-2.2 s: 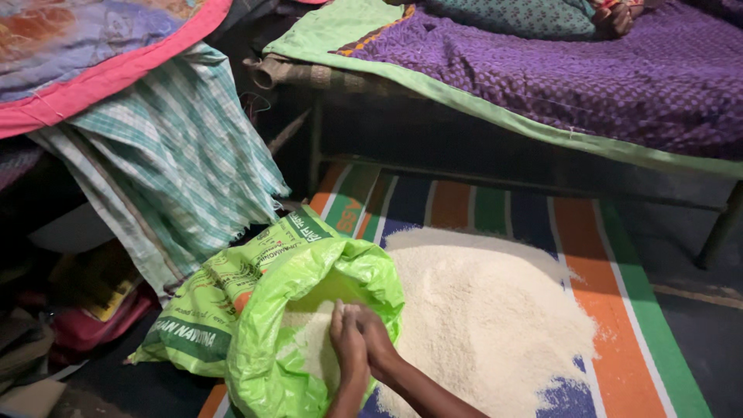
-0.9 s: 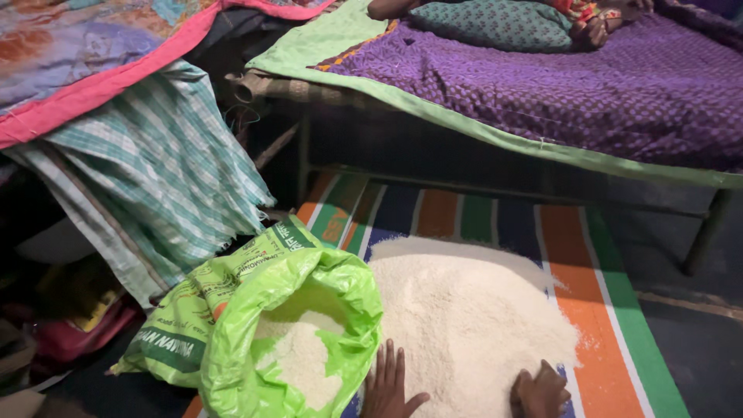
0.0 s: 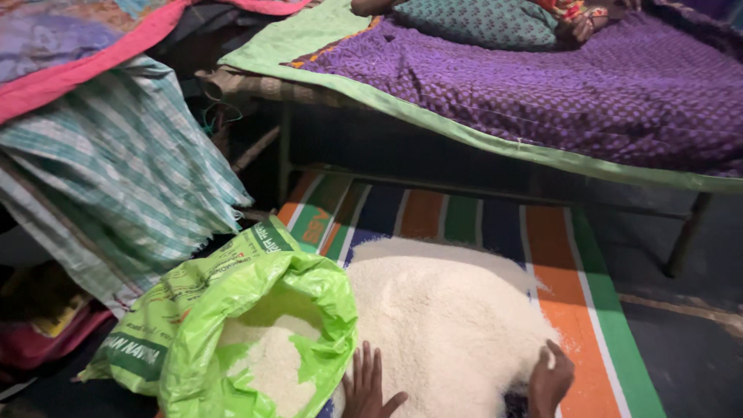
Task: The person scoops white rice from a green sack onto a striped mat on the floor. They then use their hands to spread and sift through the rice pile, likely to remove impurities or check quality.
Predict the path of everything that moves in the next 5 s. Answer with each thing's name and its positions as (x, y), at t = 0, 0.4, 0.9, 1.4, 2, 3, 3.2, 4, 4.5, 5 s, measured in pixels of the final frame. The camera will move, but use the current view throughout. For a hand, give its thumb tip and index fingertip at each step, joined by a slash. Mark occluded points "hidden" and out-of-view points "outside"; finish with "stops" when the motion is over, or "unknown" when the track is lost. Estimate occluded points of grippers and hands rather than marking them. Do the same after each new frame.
left hand: (406, 395)/(375, 351) (444, 391)/(409, 335) stops
right hand: (543, 343)/(548, 335) (527, 355)/(528, 363) (458, 353)/(458, 335) (552, 356)/(548, 348) (491, 362)/(490, 350) (549, 337)/(572, 334) (545, 321)/(549, 322) (484, 343)/(476, 330) (557, 360)/(558, 356) (502, 367)/(501, 355)

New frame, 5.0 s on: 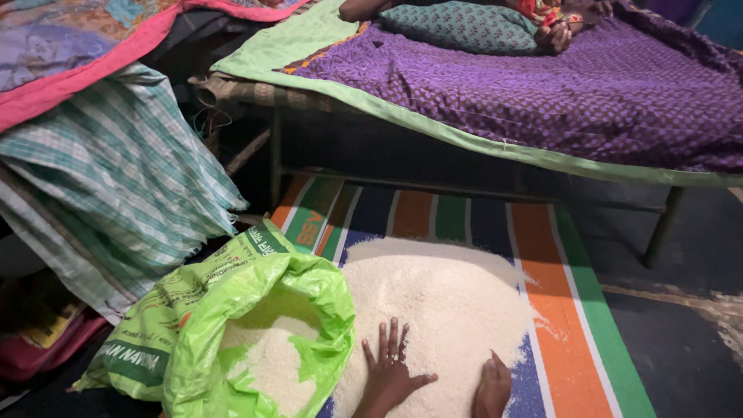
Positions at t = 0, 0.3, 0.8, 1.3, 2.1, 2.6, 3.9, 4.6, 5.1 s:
pile of white rice: (433, 325) (431, 327) (434, 336) (435, 346) (434, 340) (432, 340) (429, 335) stops
left hand: (436, 379)/(401, 327) (434, 379)/(401, 325) (415, 371)/(405, 347) (399, 400)/(398, 344) (415, 357)/(410, 343) (425, 344)/(429, 332) (300, 320)/(301, 308) (298, 312)/(285, 311) (406, 370)/(385, 340)
right hand: (490, 358)/(488, 347) (453, 348)/(455, 334) (487, 372)/(496, 350) outside (452, 363)/(443, 360) (458, 350)/(441, 339) (327, 302)/(312, 298) (355, 310)/(343, 306) (525, 367)/(523, 369)

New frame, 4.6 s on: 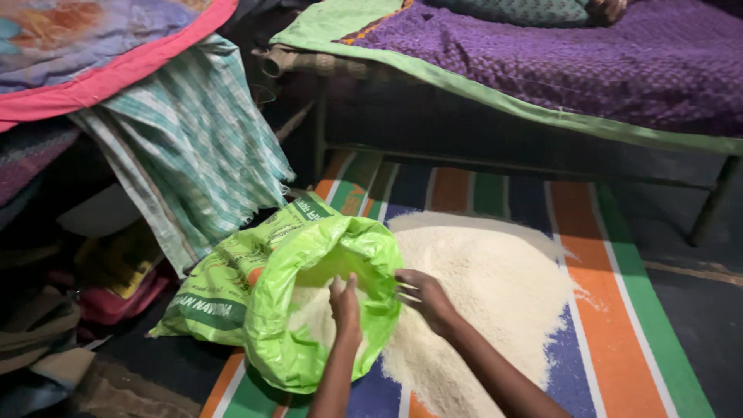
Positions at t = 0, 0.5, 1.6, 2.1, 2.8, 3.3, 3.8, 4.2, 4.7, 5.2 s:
left hand: (353, 278)/(337, 278) (457, 335)/(437, 307) (472, 360)/(443, 324) (461, 352)/(436, 322) (468, 340)/(451, 318) (486, 340)/(475, 331) (486, 329)/(490, 318) (476, 321)/(483, 309) (374, 298)/(372, 285) (346, 284)/(334, 281)
right hand: (409, 277)/(395, 274) (569, 342)/(566, 344) (510, 333)/(508, 328) (518, 328)/(511, 315) (508, 331)/(497, 324) (497, 333)/(484, 320) (507, 332)/(491, 319) (502, 321)/(485, 307) (396, 288)/(380, 283) (374, 287)/(364, 281)

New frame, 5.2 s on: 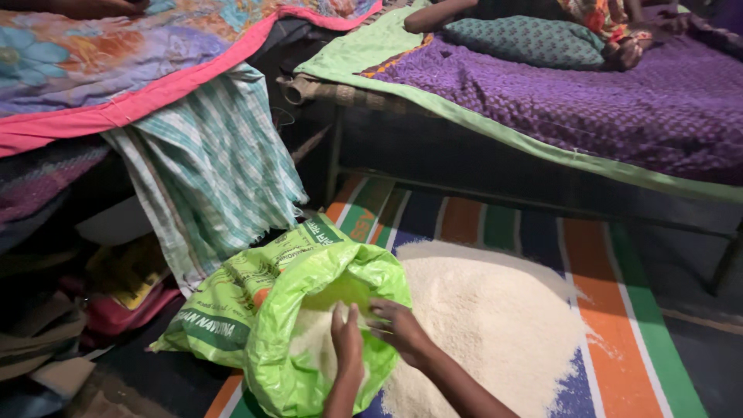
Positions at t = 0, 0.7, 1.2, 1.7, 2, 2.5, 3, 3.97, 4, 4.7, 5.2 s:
left hand: (352, 306)/(340, 301) (476, 410)/(453, 359) (473, 381)/(462, 359) (472, 366)/(467, 351) (504, 377)/(483, 360) (501, 376)/(485, 371) (480, 357)/(479, 340) (355, 302)/(346, 304) (354, 302)/(346, 305) (454, 342)/(429, 317) (473, 361)/(454, 331)
right hand: (380, 311)/(370, 303) (528, 389)/(530, 367) (490, 390)/(489, 361) (485, 369)/(474, 361) (497, 369)/(484, 361) (499, 368)/(481, 355) (503, 358)/(484, 344) (366, 304)/(357, 303) (365, 305)/(359, 303) (547, 363)/(544, 351) (550, 355)/(549, 347)

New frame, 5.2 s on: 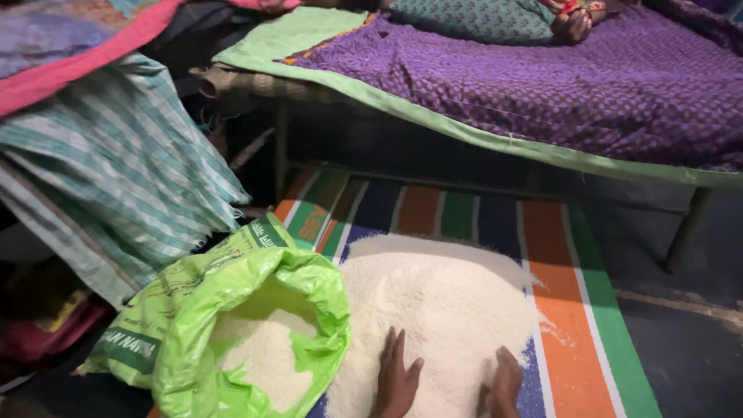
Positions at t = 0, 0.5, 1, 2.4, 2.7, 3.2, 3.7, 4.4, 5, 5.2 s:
left hand: (420, 362)/(401, 332) (429, 350)/(422, 337) (433, 346)/(433, 334) (393, 336)/(393, 318) (328, 324)/(326, 308) (296, 315)/(288, 311) (365, 332)/(342, 313) (415, 351)/(391, 316) (423, 345)/(409, 316) (421, 342)/(413, 319)
right hand: (501, 350)/(503, 341) (455, 352)/(453, 337) (455, 352)/(442, 335) (414, 339)/(397, 320) (349, 324)/(332, 310) (317, 311)/(310, 306) (465, 339)/(461, 328) (506, 330)/(525, 331) (449, 336)/(459, 319) (437, 339)/(442, 321)

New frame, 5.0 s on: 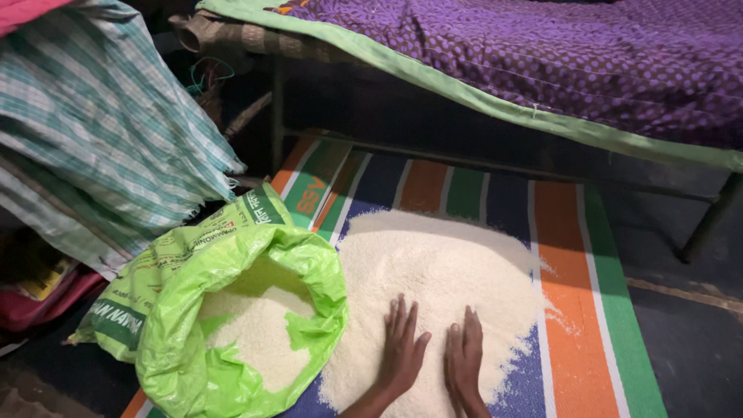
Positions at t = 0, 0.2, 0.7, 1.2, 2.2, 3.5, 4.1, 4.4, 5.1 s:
green plastic sack: (219, 305) (219, 305) (219, 305) (219, 305) (219, 305) (234, 294) (193, 246) (196, 254) (196, 254)
pile of white rice: (434, 307) (434, 306) (434, 311) (434, 320) (420, 335) (420, 335) (420, 335) (420, 335) (430, 326)
left hand: (428, 334)/(413, 303) (425, 331)/(417, 307) (429, 334)/(423, 316) (430, 341)/(429, 321) (358, 324)/(364, 307) (222, 400)/(221, 395) (126, 347)/(145, 308) outside/(279, 400) (282, 398)/(267, 368)
right hand: (455, 326)/(467, 308) (443, 330)/(449, 309) (442, 335)/(438, 315) (450, 349)/(436, 327) (385, 325)/(369, 308) (339, 319)/(341, 334) (312, 243)/(307, 264) (329, 345)/(329, 337) (297, 340)/(310, 310)

